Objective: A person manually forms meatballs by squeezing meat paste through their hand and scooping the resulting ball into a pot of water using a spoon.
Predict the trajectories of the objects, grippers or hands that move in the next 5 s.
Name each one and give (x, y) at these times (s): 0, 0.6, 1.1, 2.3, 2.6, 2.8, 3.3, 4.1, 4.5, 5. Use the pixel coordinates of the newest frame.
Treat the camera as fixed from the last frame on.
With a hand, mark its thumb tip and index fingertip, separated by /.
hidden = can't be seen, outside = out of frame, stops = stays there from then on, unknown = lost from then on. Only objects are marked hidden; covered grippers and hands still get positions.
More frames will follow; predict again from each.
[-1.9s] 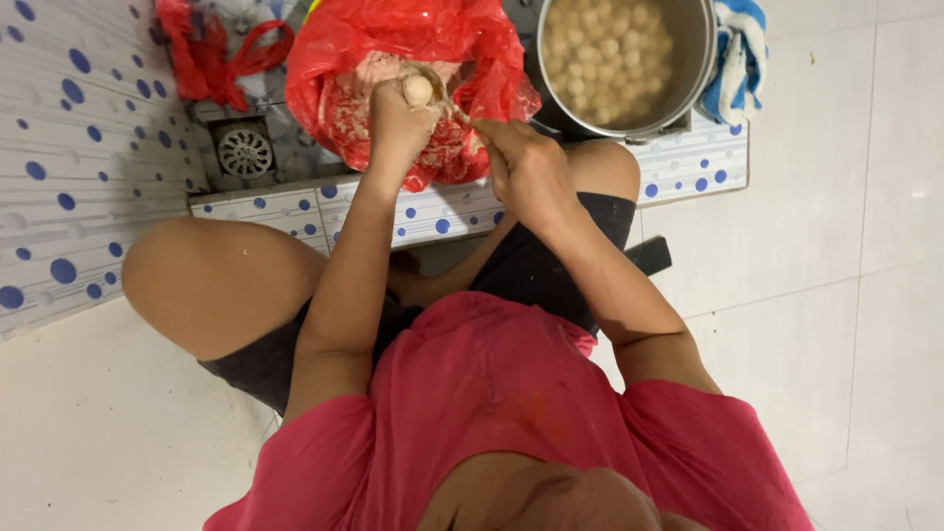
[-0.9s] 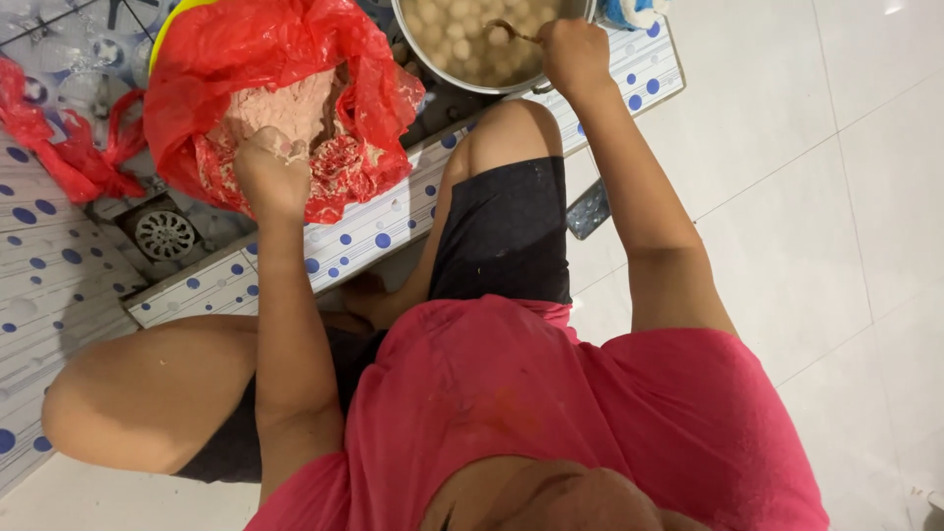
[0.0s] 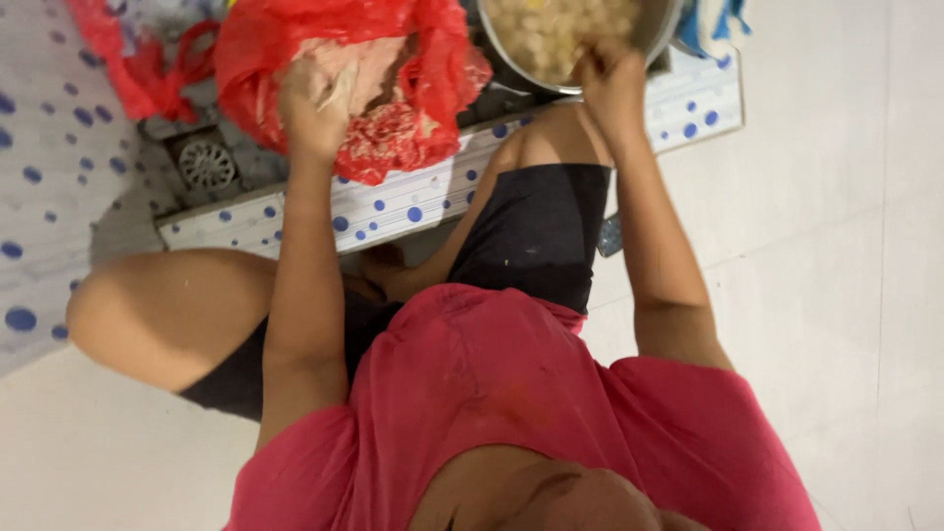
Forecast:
gold spoon: (566, 32) (395, 86) (379, 123) (367, 105) (409, 76) (434, 70) (432, 84) (400, 96) (394, 100) (382, 100)
left hand: (342, 69)/(329, 69) (268, 56)/(345, 35) (252, 69)/(331, 45) (313, 57)/(337, 92) (308, 63)/(317, 103) (328, 80)/(324, 97) (324, 64)/(318, 46) (351, 55)/(354, 59) (348, 48)/(353, 26) (328, 51)/(337, 52)
right hand: (584, 57)/(578, 40) (436, 121)/(414, 93) (423, 155)/(407, 139) (427, 118)/(399, 102) (449, 108)/(441, 91) (465, 103)/(460, 84) (464, 115)/(457, 99) (510, 215)/(584, 175) (597, 218)/(625, 201) (594, 222)/(627, 222)

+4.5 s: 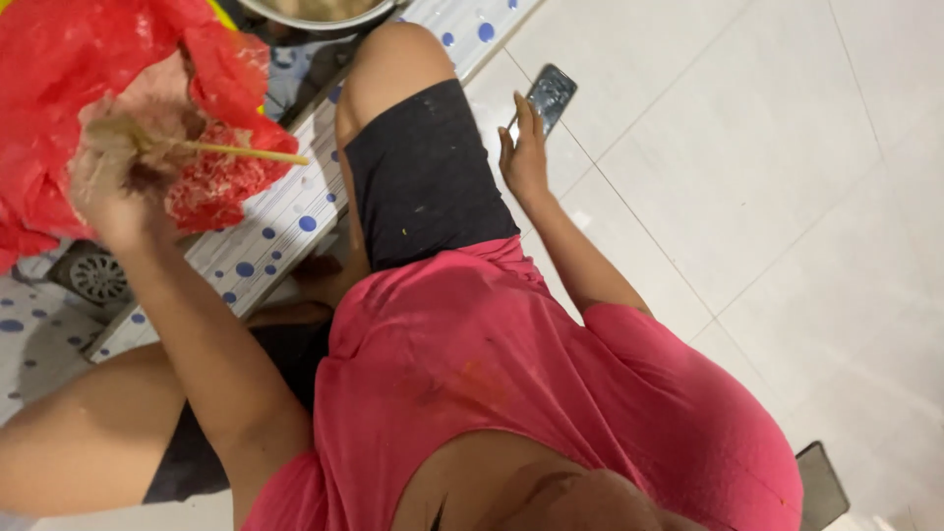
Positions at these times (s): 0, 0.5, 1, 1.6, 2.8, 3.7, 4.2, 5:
gold spoon: (211, 148) (204, 152) (206, 152) (214, 142) (276, 113) (243, 98) stops
left hand: (119, 129)/(109, 102) (110, 140)/(120, 135) (110, 139)/(114, 131) (110, 104)/(124, 115) (167, 161)/(167, 146) (201, 183)/(193, 118) (215, 189)/(218, 153) (239, 163)/(228, 149)
right hand: (499, 134)/(514, 101) (512, 130)/(544, 110) (507, 92)/(533, 63) (316, 188)/(306, 129) (308, 136)/(295, 133) (289, 127)/(273, 126) (298, 124)/(285, 121) (298, 125)/(285, 122)

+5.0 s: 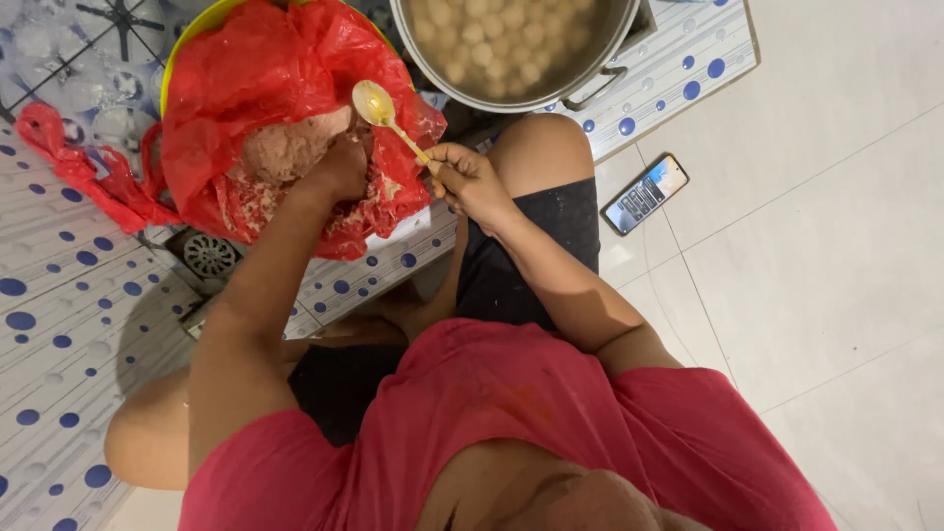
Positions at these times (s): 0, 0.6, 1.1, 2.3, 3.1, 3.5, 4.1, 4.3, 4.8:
gold spoon: (401, 134) (392, 142) (410, 143) (429, 113) (407, 122) (412, 135) (381, 152) stops
left hand: (363, 177)/(356, 162) (375, 155)/(365, 131) (349, 139)/(343, 128) (260, 125)/(265, 139) (228, 163)/(228, 179) (282, 148)/(271, 146) (221, 152)/(262, 156) (270, 146)/(259, 137) (228, 160)/(263, 159)
right hand: (433, 164)/(423, 158) (426, 166)/(415, 156) (437, 174)/(428, 164) (457, 139)/(445, 130) (444, 158)/(428, 130) (446, 155)/(431, 138) (408, 162)/(395, 148) (416, 168)/(407, 159) (430, 173)/(409, 162)

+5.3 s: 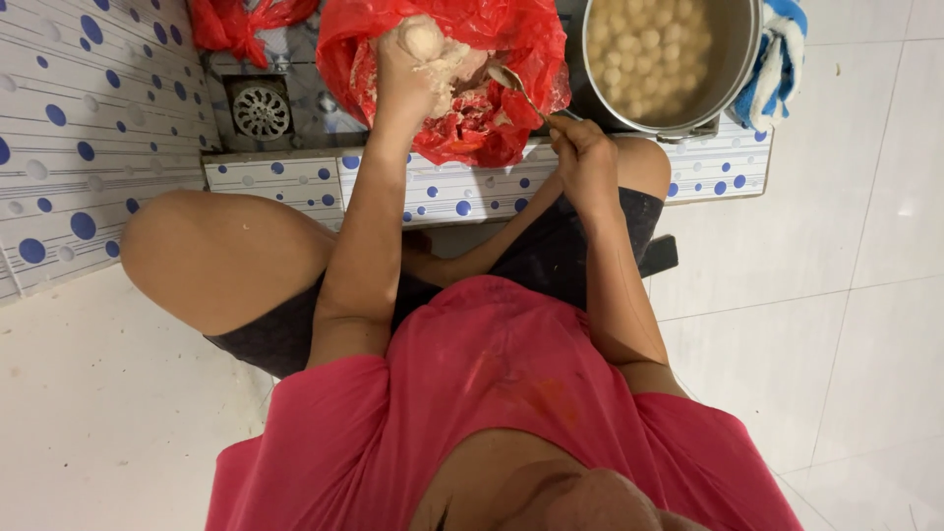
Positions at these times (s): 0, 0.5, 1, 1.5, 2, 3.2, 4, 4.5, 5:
gold spoon: (528, 100) (535, 96) (536, 96) (538, 94) (546, 79) (487, 92) (666, 108) (670, 112) (681, 75)
pale meatball: (422, 38) (427, 33) (421, 34) (432, 41) (422, 32) (450, 63) (643, 92) hidden hidden
left hand: (462, 53)/(444, 40) (468, 39)/(459, 35) (466, 54)/(448, 57) (477, 62)/(459, 43) (457, 29)/(454, 22) (445, 75)/(456, 52) (440, 73)/(426, 81) (443, 72)/(425, 80) (435, 49)/(414, 51)
right hand: (558, 137)/(550, 118) (558, 130)/(550, 118) (560, 132)/(552, 119) (562, 131)/(556, 117) (572, 122)/(564, 106) (525, 125)/(516, 114) (682, 126)/(679, 123) (685, 127)/(683, 126) (680, 106)/(677, 97)

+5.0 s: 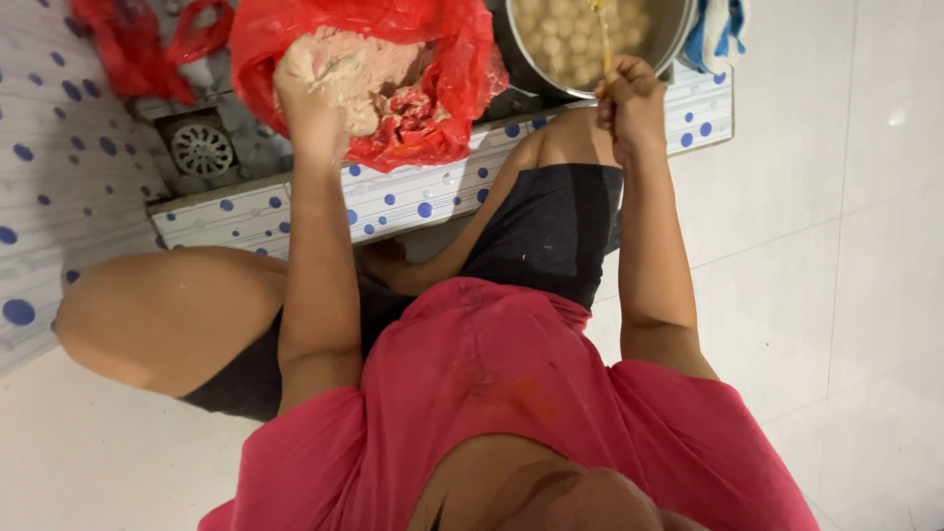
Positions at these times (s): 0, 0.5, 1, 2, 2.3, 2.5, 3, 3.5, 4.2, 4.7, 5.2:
gold spoon: (606, 41) (416, 131) (423, 130) (514, 52) (515, 51) (514, 50) (513, 51) (513, 51) (513, 50) (514, 50) (507, 45)
left hand: (344, 59)/(322, 66) (376, 67)/(356, 37) (336, 44)/(332, 33) (386, 69)/(363, 57) (371, 62)/(349, 53) (322, 45)/(342, 78) (379, 68)/(349, 62) (345, 51)/(355, 56) (353, 63)/(351, 52) (380, 73)/(354, 70) (367, 68)/(345, 83)
right hand: (611, 74)/(606, 65) (456, 145)/(446, 141) (469, 139)/(456, 130) (526, 80)/(521, 70) stops

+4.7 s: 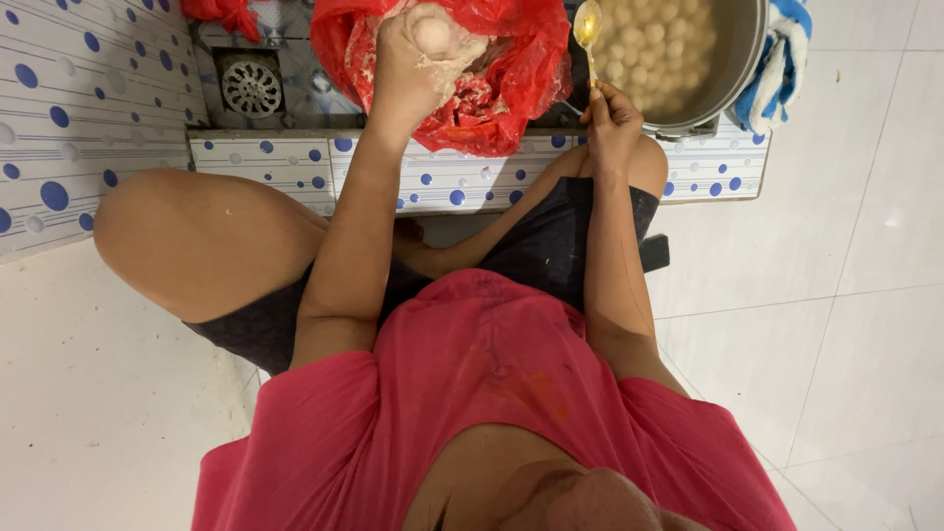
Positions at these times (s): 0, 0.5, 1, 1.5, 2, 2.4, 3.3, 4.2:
gold spoon: (592, 60) (596, 52) (511, 38) (489, 68) (565, 76) (732, 80) (497, 107) (559, 79)
pale meatball: (431, 32) (436, 26) (437, 33) (448, 47) (544, 42) hidden hidden hidden
left hand: (483, 46)/(461, 36) (479, 36)/(456, 45) (498, 48)/(475, 42) (465, 60)/(466, 50) (452, 70)/(453, 66) (452, 66)/(440, 73) (467, 59)/(485, 28) (468, 40)/(446, 44)
right hand: (596, 92)/(594, 80) (603, 88)/(602, 72) (558, 84)/(546, 52) (524, 103)/(517, 82) (592, 112)/(587, 102) (746, 94)/(739, 81) (532, 130)/(518, 124) (587, 107)/(577, 100)

